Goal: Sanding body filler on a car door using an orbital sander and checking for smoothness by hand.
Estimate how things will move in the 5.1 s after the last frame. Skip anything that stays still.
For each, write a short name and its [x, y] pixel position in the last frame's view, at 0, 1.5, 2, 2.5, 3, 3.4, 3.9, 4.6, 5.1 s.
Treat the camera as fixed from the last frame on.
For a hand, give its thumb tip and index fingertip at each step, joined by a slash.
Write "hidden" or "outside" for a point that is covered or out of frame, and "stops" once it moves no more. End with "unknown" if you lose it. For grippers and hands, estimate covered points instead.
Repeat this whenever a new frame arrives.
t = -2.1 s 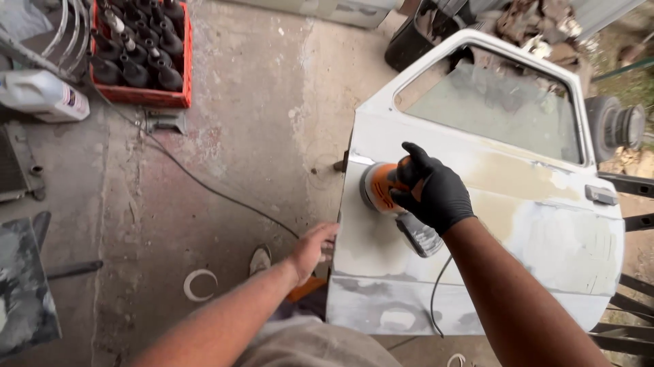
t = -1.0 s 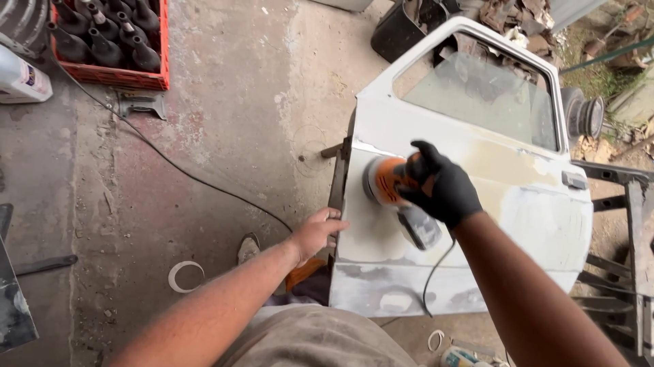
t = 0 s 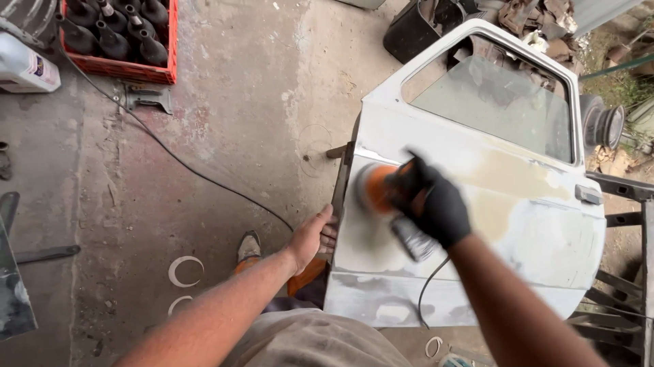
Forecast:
orange and black orbital sander: [389, 191] [378, 206] [394, 176] [369, 189] [384, 180] [379, 196] [379, 231] [396, 187] [392, 185]
left hand: [332, 208]/[336, 224] [322, 208]/[330, 218] [323, 210]/[336, 225] [326, 213]/[340, 228] [326, 211]/[339, 227] [318, 205]/[341, 231] [317, 206]/[341, 233] [330, 210]/[339, 234] [330, 207]/[339, 230]
right hand: [393, 191]/[406, 155] [386, 192]/[400, 162] [391, 170]/[403, 145] [371, 176]/[388, 145] [381, 184]/[400, 142] [395, 181]/[411, 147] [382, 241]/[391, 207] [400, 203]/[409, 159] [391, 196]/[406, 150]

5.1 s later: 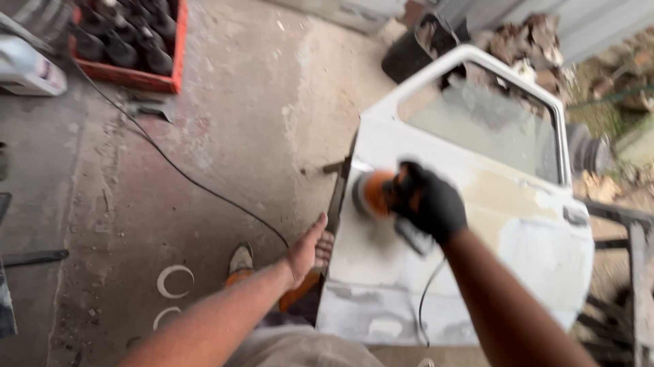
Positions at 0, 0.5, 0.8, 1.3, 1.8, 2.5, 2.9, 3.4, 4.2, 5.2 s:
orange and black orbital sander: [387, 196] [398, 197] [391, 200] [415, 192] [382, 207] [385, 212] [393, 205] [415, 198] [393, 205] [386, 213]
right hand: [386, 206]/[402, 163] [388, 205]/[409, 175] [388, 205]/[408, 175] [403, 192]/[426, 169] [390, 203]/[411, 177] [410, 190]/[409, 193] [396, 207]/[407, 176] [406, 198]/[427, 164] [394, 209]/[407, 182] [384, 229]/[400, 195]

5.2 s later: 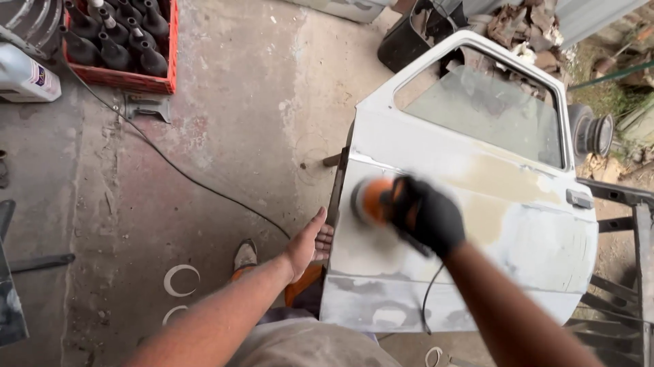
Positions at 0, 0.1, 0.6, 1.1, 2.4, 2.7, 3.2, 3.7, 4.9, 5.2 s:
orange and black orbital sander: [385, 202] [375, 234] [378, 245] [379, 257] [368, 254] [344, 234] [351, 242] [366, 257] [352, 240] [351, 224]
left hand: [323, 210]/[334, 234] [321, 209]/[334, 235] [319, 206]/[335, 234] [317, 209]/[332, 236] [338, 278]/[327, 268] [336, 280]/[328, 267] [335, 283]/[328, 269] [336, 282]/[330, 266] [343, 282]/[325, 276] [344, 282]/[328, 274]
right hand: [384, 218]/[398, 183] [378, 251]/[391, 213] [382, 254]/[387, 232] [382, 272]/[391, 234] [373, 255]/[374, 233] [356, 254]/[354, 221] [371, 265]/[361, 227] [376, 277]/[370, 237] [362, 253]/[358, 228] [363, 237]/[366, 214]

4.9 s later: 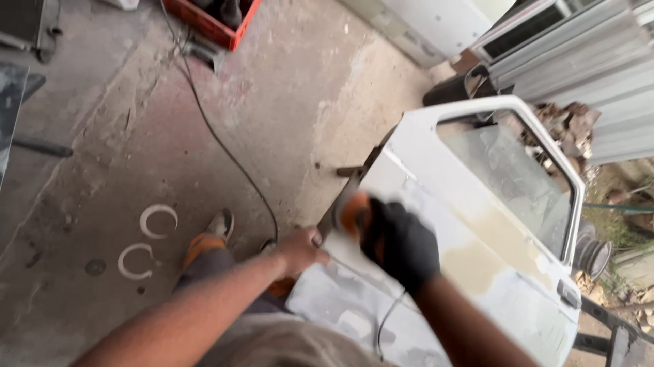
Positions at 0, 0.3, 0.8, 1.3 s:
orange and black orbital sander: [360, 217] [363, 204] [362, 196] [380, 183]
right hand: [365, 232]/[370, 209] [370, 219]/[380, 201] [366, 220]/[376, 182] [374, 194]/[392, 165]

